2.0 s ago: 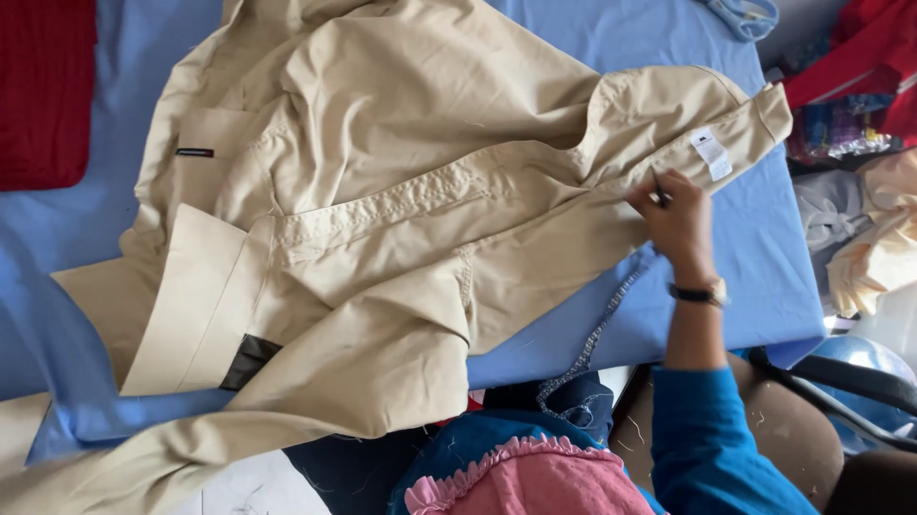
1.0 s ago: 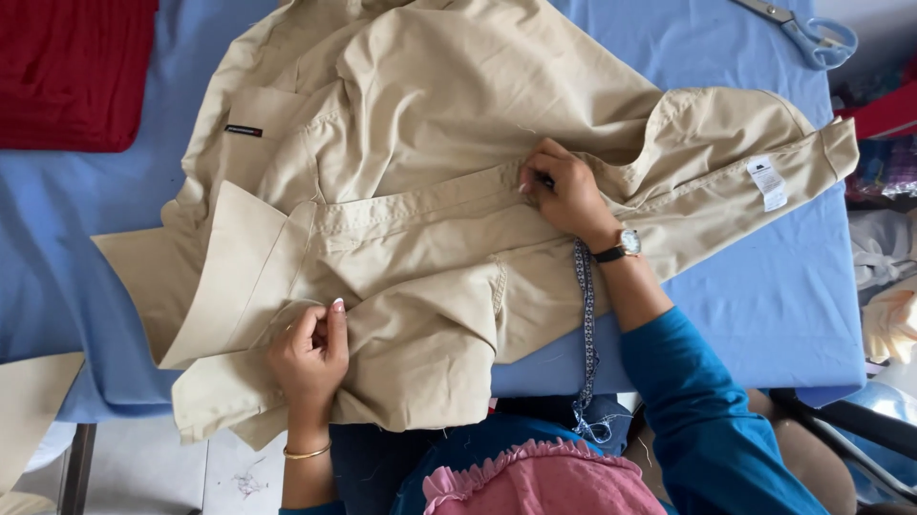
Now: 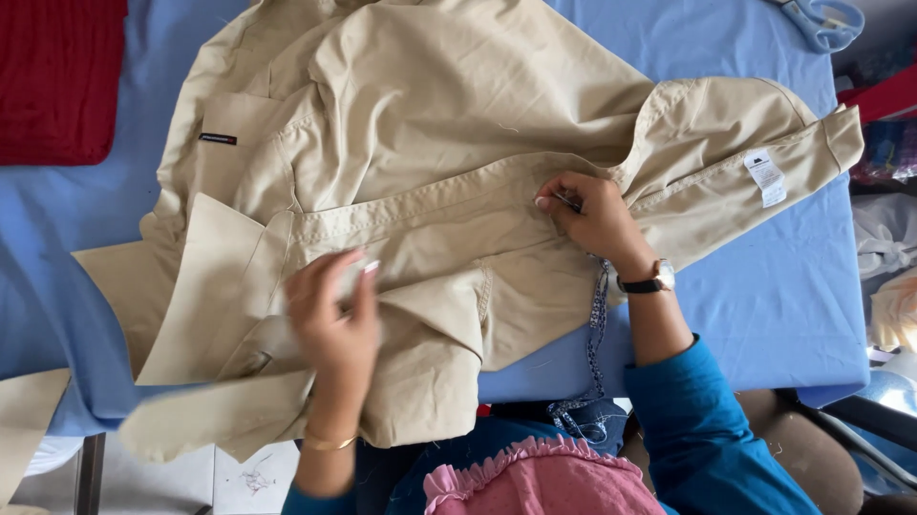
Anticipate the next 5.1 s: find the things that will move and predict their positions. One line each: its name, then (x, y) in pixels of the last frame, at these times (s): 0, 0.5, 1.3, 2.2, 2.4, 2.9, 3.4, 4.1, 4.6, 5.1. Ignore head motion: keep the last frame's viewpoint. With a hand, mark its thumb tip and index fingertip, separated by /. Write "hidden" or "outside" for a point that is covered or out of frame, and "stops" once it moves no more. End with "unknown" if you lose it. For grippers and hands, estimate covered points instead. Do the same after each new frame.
beige long-sleeved shirt: (427, 215) (424, 211) (426, 201) (423, 207) (421, 210) (420, 211) (417, 210) (408, 208) stops
black thread snips with blue patterned cord: (567, 200) (560, 195) (543, 218) (527, 209) (525, 205) (539, 191) (496, 226) (612, 432) (553, 220) (523, 212)
left hand: (366, 265)/(358, 250) (504, 205)/(501, 203) (490, 199)/(471, 175) (472, 180)/(470, 156) (475, 179)/(477, 149) (464, 178)/(470, 154) (460, 178)/(464, 150) (462, 182)/(464, 156) (466, 194)/(470, 157) (460, 192)/(462, 149)
right hand: (543, 205)/(542, 200) (541, 195)/(540, 190) (517, 231)/(530, 219) (492, 205)/(493, 201) (494, 208)/(493, 208) (504, 186)/(506, 192) (502, 212)/(480, 217) (579, 435)/(628, 441) (535, 226)/(540, 194) (505, 217)/(520, 199)

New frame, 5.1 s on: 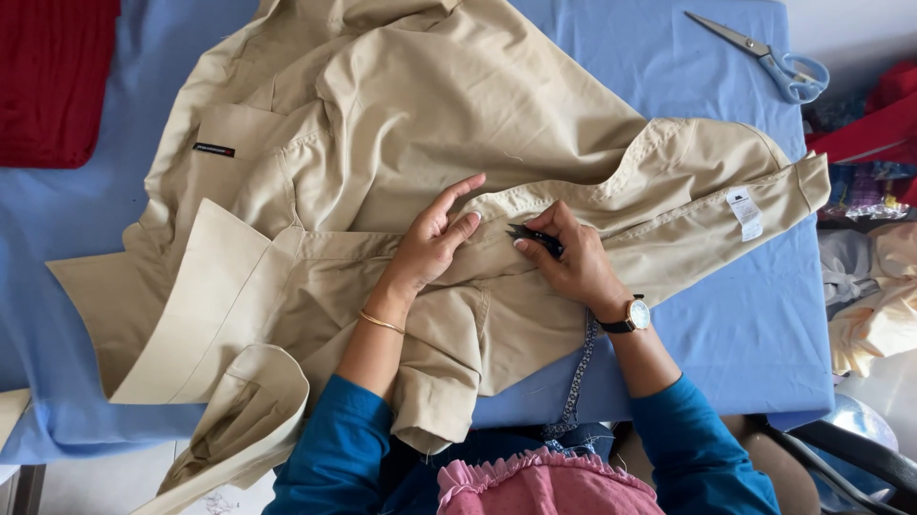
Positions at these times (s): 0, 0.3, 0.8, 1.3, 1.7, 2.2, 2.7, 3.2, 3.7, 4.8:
beige long-sleeved shirt: (415, 229) (419, 230) (420, 227) (418, 227) (421, 222) (428, 217) (429, 217) (429, 219) (431, 216) (412, 214)
black thread snips with blue patterned cord: (534, 237) (537, 238) (633, 220) (582, 211) (606, 207) (612, 209) (579, 207) (579, 207) (576, 207) (595, 216)
left hand: (474, 215)/(477, 173) (471, 218)/(474, 179) (479, 214)/(483, 178) (496, 243)/(491, 211) (560, 194)/(530, 182) (544, 181)/(546, 188) (550, 187)/(549, 204) (546, 183)/(544, 202) (548, 185)/(543, 205) (554, 190)/(557, 197)
right hand: (518, 242)/(532, 225) (518, 242)/(531, 228) (593, 211)/(598, 198) (559, 212)/(564, 193) (578, 203)/(584, 189) (592, 207)/(597, 205) (566, 211)/(573, 206) (562, 212)/(571, 203) (562, 212)/(567, 207) (561, 210)/(567, 195)

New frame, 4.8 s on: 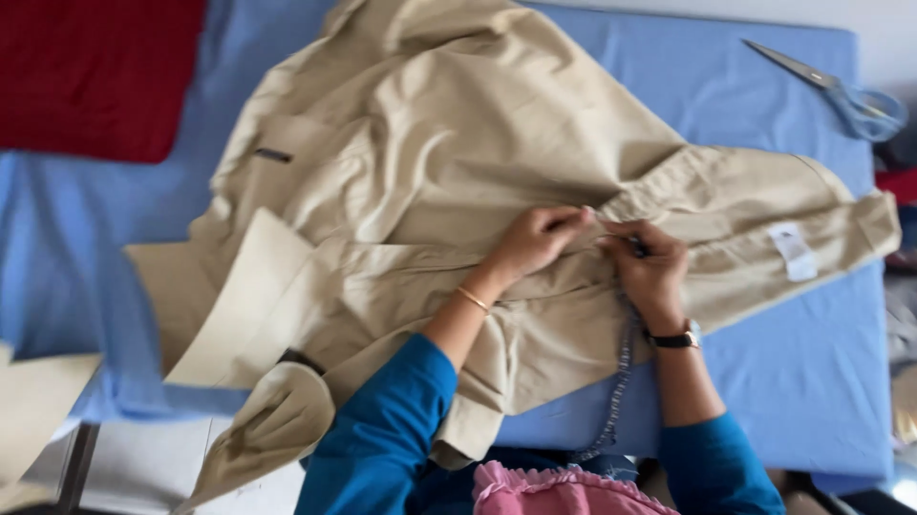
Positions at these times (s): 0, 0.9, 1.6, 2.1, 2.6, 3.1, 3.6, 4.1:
beige long-sleeved shirt: (451, 229) (452, 266) (473, 261) (484, 268) (483, 267) (444, 299) (452, 278) (444, 288)
black thread snips with blue patterned cord: (635, 245) (668, 246) (734, 396) (658, 376) (404, 342) outside (354, 339) (326, 331)
left hand: (594, 216)/(597, 222) (393, 479)/(382, 481) outside (389, 453)/(372, 461) (383, 457)/(388, 478) (281, 371)/(248, 359) (276, 350)/(277, 349) (280, 363)/(257, 358)
right hand: (600, 235)/(607, 221) (642, 225)/(644, 227) (698, 416)/(703, 405) (602, 369)/(612, 340) (402, 340)/(398, 340) outside (317, 334)/(343, 365) (323, 346)/(335, 332)

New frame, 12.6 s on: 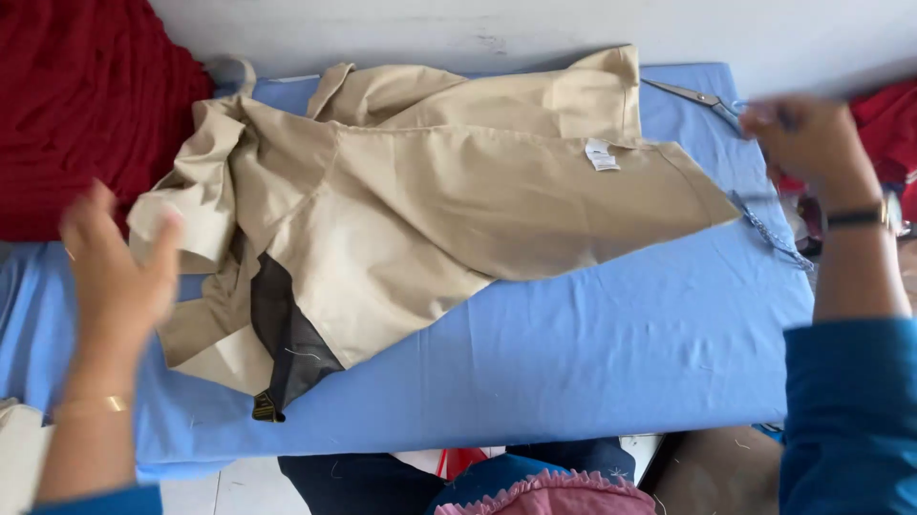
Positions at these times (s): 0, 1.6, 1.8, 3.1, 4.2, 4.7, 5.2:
beige long-sleeved shirt: (394, 200) (394, 200) (394, 200) (394, 200) (459, 302) (467, 295) (462, 291)
black thread snips with blue patterned cord: (781, 117) hidden (735, 302) (606, 305) (404, 174) (428, 171) (431, 167)
left hand: (171, 223)/(99, 187) (219, 447)/(208, 439) (328, 421)/(283, 382) (583, 504)/(603, 493) (441, 486)/(470, 482) (334, 198)/(317, 182) (270, 181)/(280, 179)

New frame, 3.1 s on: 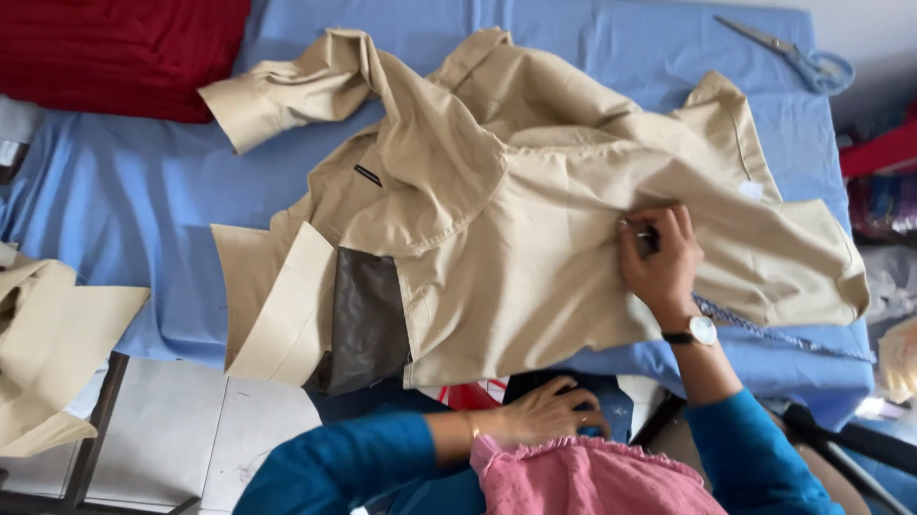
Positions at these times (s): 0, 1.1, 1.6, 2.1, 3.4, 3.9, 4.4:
black thread snips with blue patterned cord: (646, 236) (449, 84) (472, 86) (476, 84) hidden (459, 207) (425, 167)
left hand: (586, 437)/(607, 429) (456, 391)/(486, 391) (371, 109)/(355, 88) (309, 77)/(319, 75) (345, 117)/(346, 109) (345, 112)/(346, 112) (345, 120)/(343, 112)
right hand: (631, 218)/(637, 215) (415, 92)/(419, 94) (454, 70)/(447, 84) (460, 68)/(454, 83) unknown

